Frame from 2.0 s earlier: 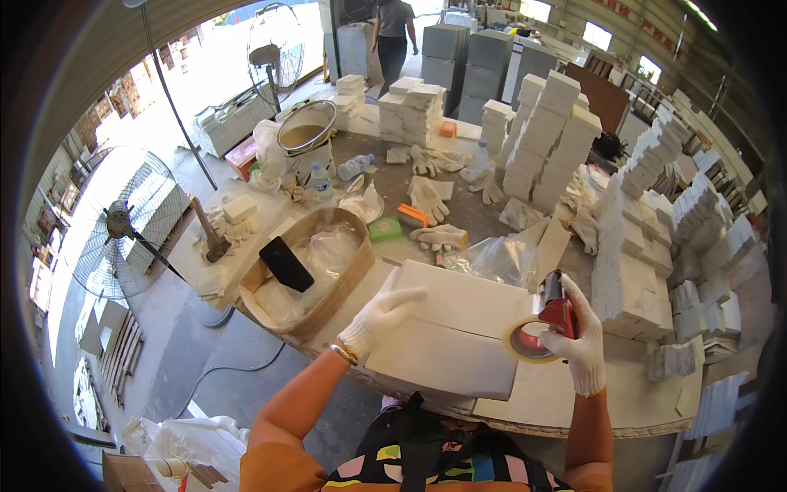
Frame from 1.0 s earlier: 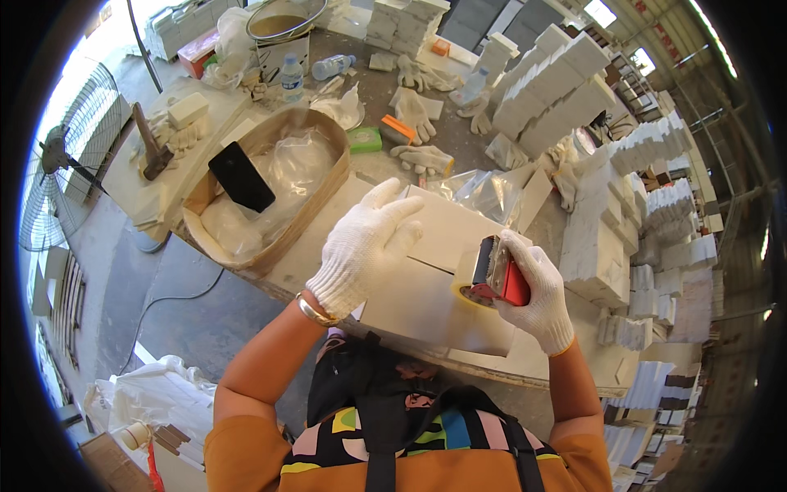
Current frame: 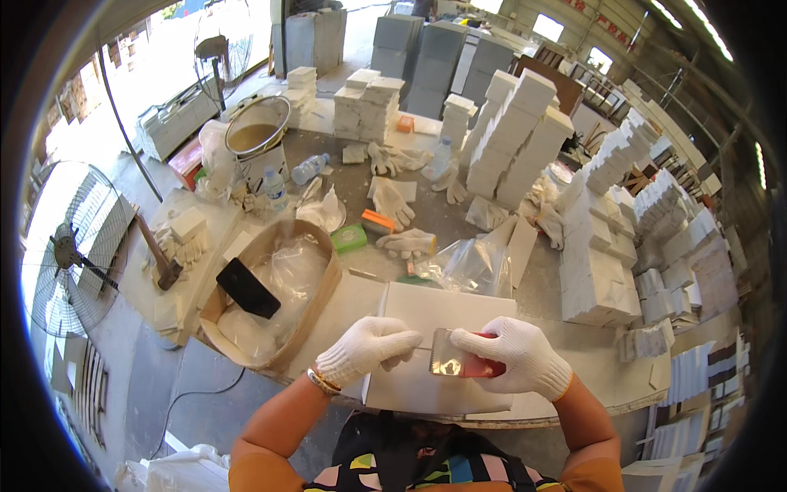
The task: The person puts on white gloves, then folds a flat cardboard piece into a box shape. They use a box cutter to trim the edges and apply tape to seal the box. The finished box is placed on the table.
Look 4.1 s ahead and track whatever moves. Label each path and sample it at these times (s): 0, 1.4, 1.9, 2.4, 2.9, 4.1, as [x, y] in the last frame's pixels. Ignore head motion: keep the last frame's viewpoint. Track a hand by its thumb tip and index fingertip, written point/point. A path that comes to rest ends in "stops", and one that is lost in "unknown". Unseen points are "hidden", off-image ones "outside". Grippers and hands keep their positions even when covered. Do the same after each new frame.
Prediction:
white cardboard box with brown interior: [437, 344] [437, 351] [441, 350] [433, 331] [444, 344] [456, 353]
red tape dispenser: [465, 354] [425, 352] [423, 350] [432, 345] [426, 352] [541, 371]
left hand: [419, 333]/[409, 354] [374, 341]/[367, 349] [368, 347]/[370, 323] [505, 288]/[506, 285] [517, 326]/[520, 333] [504, 325]/[510, 327]
right hand: [483, 366]/[457, 334] [463, 366]/[424, 335] [461, 370]/[420, 339] [445, 368]/[428, 342] [449, 374]/[423, 347] [556, 383]/[531, 364]

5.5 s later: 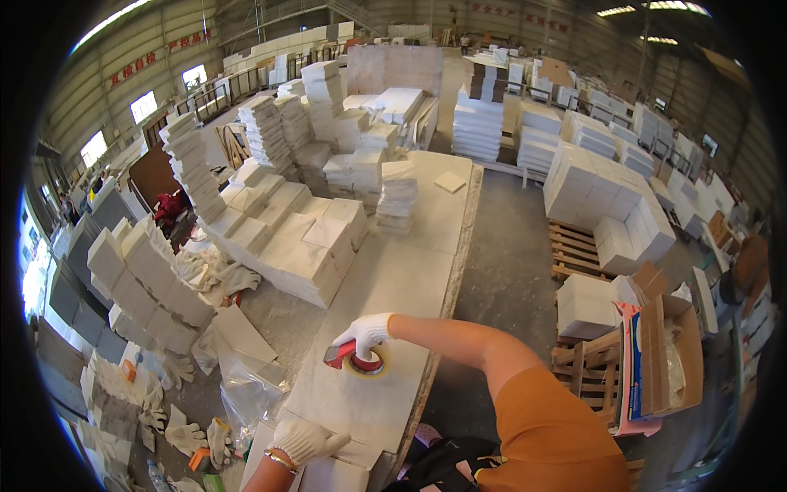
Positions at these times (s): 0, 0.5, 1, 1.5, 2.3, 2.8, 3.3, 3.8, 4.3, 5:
white cardboard box with brown interior: [317, 465] [306, 470] outside outside outside outside outside outside outside outside
red tape dispenser: [359, 357] [376, 335] stops
left hand: [343, 437]/[327, 444] outside/[252, 473] outside outside outside outside outside outside outside outside
right hand: [370, 355]/[338, 351] [283, 424]/[255, 392] [272, 433]/[257, 414] [246, 369]/[227, 399] [327, 406]/[326, 404] [263, 405]/[244, 360] [294, 439]/[288, 396] [338, 407]/[324, 404] [307, 430]/[303, 431] [300, 432]/[300, 426]

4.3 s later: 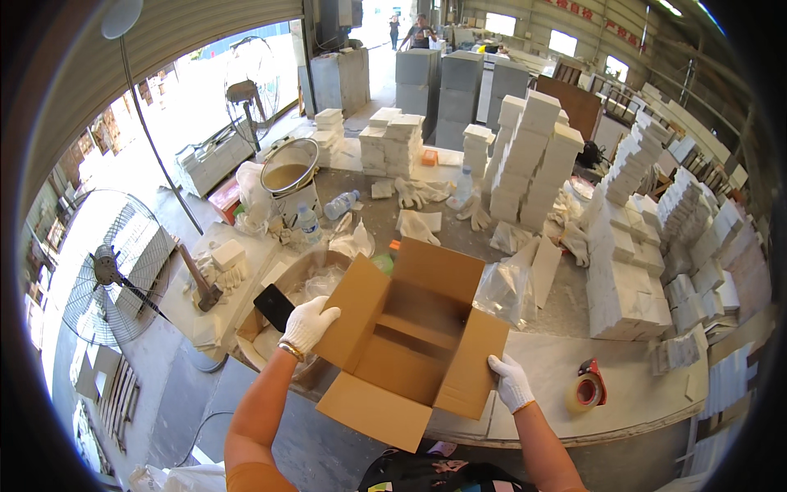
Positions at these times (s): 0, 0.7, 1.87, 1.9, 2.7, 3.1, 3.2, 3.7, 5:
white cardboard box with brown interior: [412, 338] [401, 332] [417, 366] stops
left hand: [338, 310]/[333, 303] [327, 302]/[317, 283] [561, 457]/[542, 474] [564, 448]/[542, 466] [573, 466]/[561, 468] [576, 478]/[564, 479] [566, 480]/[559, 480] [552, 474]/[540, 474] [533, 428]/[533, 432]
right hand: [494, 356]/[486, 351] [495, 351]/[492, 347] [553, 489]/[536, 473] [555, 489]/[536, 477] outside outside/[596, 491] outside/[596, 484] [598, 477]/[575, 458] [575, 432]/[554, 418]

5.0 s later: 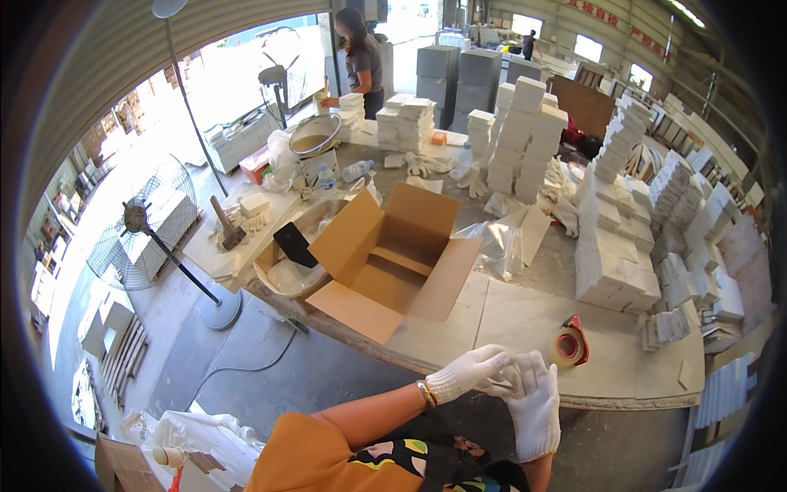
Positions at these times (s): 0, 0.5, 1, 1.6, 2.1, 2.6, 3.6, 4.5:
white knit work glove: [534, 403] [537, 381] [511, 276] stops
left hand: [505, 354]/[507, 365] [555, 318]/[546, 315] [578, 188]/[554, 162] [542, 369]/[556, 327] [536, 402]/[547, 392] [545, 437]/[549, 419] [509, 403]/[514, 397] [511, 369]/[543, 373]
right hand: [549, 369]/[529, 354] [526, 389]/[523, 366] [562, 405]/[560, 393] [535, 369]/[532, 378] [564, 417]/[566, 410] [550, 425]/[556, 419] [512, 409]/[508, 408] [543, 371]/[541, 356]

